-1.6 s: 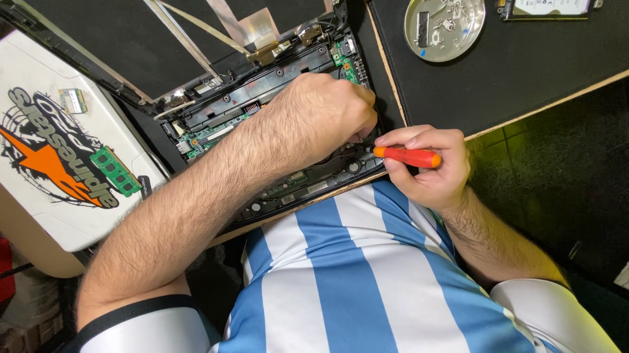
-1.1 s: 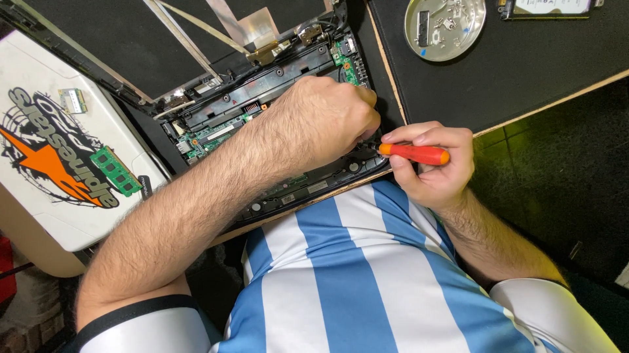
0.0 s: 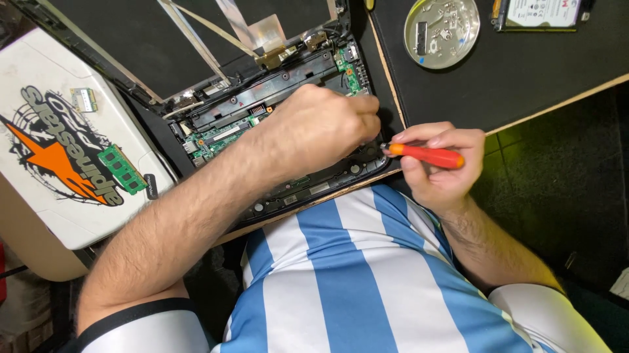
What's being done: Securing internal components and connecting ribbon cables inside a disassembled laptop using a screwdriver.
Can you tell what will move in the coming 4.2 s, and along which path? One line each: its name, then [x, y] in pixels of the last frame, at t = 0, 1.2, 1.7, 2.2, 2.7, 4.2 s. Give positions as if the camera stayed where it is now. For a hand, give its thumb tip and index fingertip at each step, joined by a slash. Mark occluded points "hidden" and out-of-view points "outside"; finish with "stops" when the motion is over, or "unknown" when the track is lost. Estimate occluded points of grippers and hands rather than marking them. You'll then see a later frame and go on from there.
red and orange screwdriver: [415, 153] [415, 98] [417, 99] [379, 154] [337, 159] [376, 146]
left hand: [360, 133]/[358, 136] [326, 171]/[324, 162] [263, 189]/[246, 203] [280, 214]/[263, 182] [276, 213]/[257, 182] [277, 211]/[257, 184]
right hand: [407, 159]/[437, 143] [407, 94]/[416, 104] [418, 101]/[426, 97] [368, 160]/[383, 135] [323, 163]/[341, 149] [359, 145]/[382, 133]

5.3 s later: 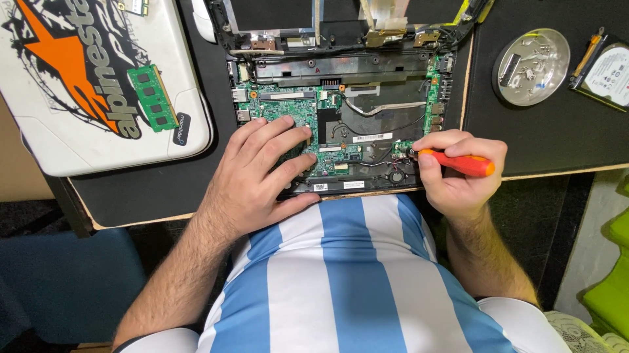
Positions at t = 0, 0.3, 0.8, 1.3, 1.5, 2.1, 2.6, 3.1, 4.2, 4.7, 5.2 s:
red and orange screwdriver: [443, 160] [441, 159] [441, 162] [401, 166] [400, 165] [439, 161] [440, 160] [444, 162] [474, 123] stops
left hand: [321, 193]/[311, 157] [322, 193]/[310, 158] [323, 193]/[310, 159] [322, 193]/[310, 159] [321, 193]/[311, 159] [322, 193]/[309, 160] [322, 193]/[310, 160] [323, 193]/[311, 160] [335, 187]/[330, 170] [336, 181]/[330, 174] [348, 184]/[341, 177]
right hand: [423, 154]/[457, 151] [420, 155]/[455, 151] [419, 158]/[455, 152] [375, 161]/[407, 159] [375, 160]/[407, 160] [416, 152]/[453, 150] [419, 150]/[454, 149] [422, 153]/[457, 151] [507, 119]/[512, 116] [541, 53]/[551, 52] [572, 40]/[579, 43]

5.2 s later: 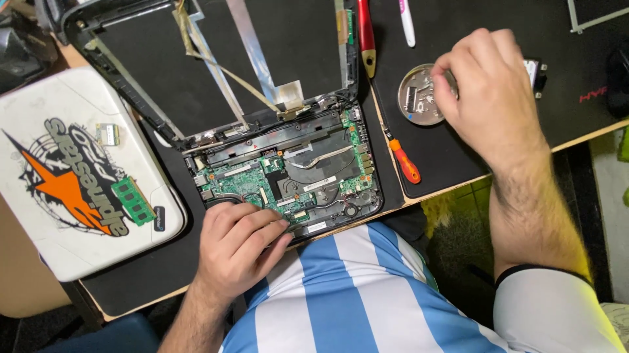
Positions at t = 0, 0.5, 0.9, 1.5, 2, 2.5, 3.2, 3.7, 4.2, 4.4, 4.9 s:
small white ribbon cable: hidden [314, 205] [321, 214] [317, 215] [313, 216] [309, 218] [303, 224] [303, 229] stops
left hand: [291, 231]/[283, 226] [320, 212]/[314, 192] [313, 216]/[309, 211] [311, 216]/[307, 213] [299, 222]/[295, 217] [296, 220]/[298, 221] [300, 222]/[301, 225] [298, 225]/[302, 228] stops
right hand: [440, 71]/[444, 73] [328, 203]/[333, 194] [324, 233]/[324, 200] [318, 217]/[319, 210] [317, 215]/[321, 210] [313, 212]/[314, 217] [304, 225]/[304, 226] [305, 227]/[307, 233] [303, 223]/[303, 228] stops

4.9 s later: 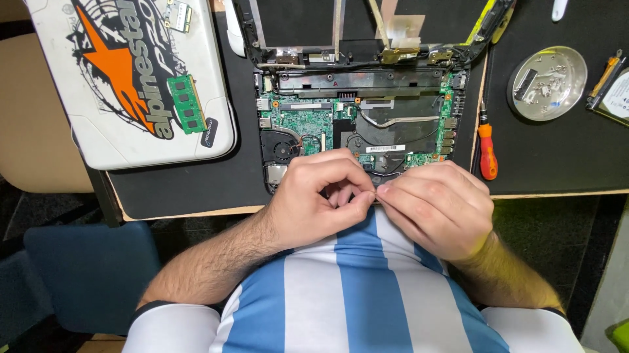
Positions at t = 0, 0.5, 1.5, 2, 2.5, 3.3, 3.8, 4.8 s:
small white ribbon cable: [376, 196] [382, 187] [375, 160] stops
left hand: [368, 189]/[371, 196] [359, 186]/[367, 177] [338, 185]/[333, 178] [338, 186]/[333, 178] [338, 185]/[333, 179] [366, 193]/[360, 173] [386, 193]/[363, 162] [383, 204]/[364, 158]
right hand: [379, 190]/[381, 195] [386, 181]/[389, 188] [386, 154]/[384, 160] [385, 154]/[382, 160] [382, 155]/[382, 159] [380, 153]/[382, 159] [383, 155]/[384, 159] [380, 156]/[380, 152]

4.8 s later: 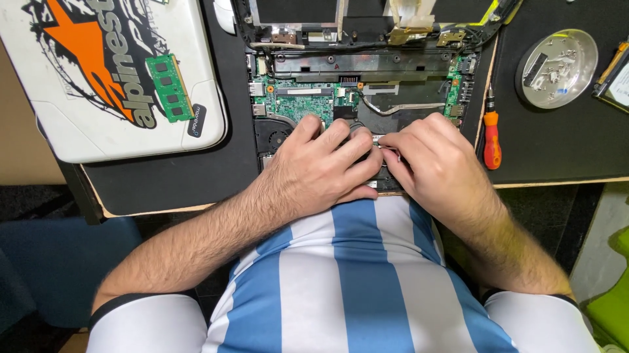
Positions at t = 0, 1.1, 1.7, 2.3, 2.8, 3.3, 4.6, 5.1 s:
small white ribbon cable: [381, 147] [379, 150] [380, 149] hidden hidden [380, 146] [394, 148] [396, 150]
left hand: [389, 197]/[368, 148] [379, 186]/[359, 156] [386, 191]/[368, 156] [388, 188]/[370, 152] [383, 173]/[369, 155] [379, 197]/[365, 160] [375, 161]/[358, 156] [373, 166]/[358, 142]
right hand: [384, 145]/[384, 141] [381, 145]/[386, 148] [381, 146]/[384, 148] [383, 146]/[384, 149] [382, 146]/[382, 143] [384, 142]/[382, 144] [431, 143]/[435, 145] [407, 147]/[408, 153]

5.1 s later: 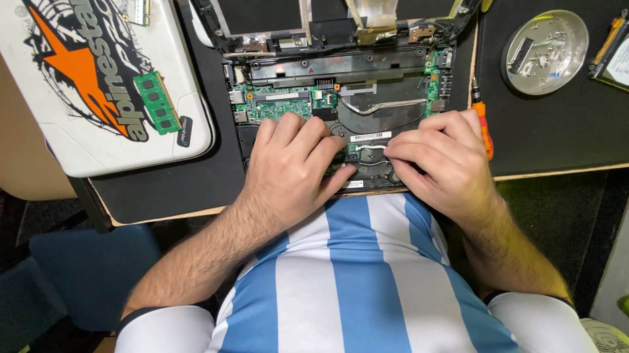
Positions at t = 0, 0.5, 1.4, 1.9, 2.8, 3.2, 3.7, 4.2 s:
red and orange screwdriver: [482, 118] [482, 118] [482, 118] [482, 118] [482, 118] [483, 115] [491, 135] [498, 159]
small white ribbon cable: [374, 147] [375, 150] [399, 143] [396, 143] [402, 152] [400, 146] stops
left hand: [356, 165]/[338, 142] [354, 160]/[340, 140] [379, 129]/[374, 140] [382, 131]/[384, 135] [385, 138]/[378, 142] [374, 132]/[382, 134] stops
right hand: [389, 143]/[389, 149] [388, 149]/[391, 156] [408, 138]/[410, 145] [399, 141]/[400, 142] [413, 147]/[410, 151] [473, 127]/[481, 121] [499, 135]/[507, 134] [515, 161]/[516, 141]

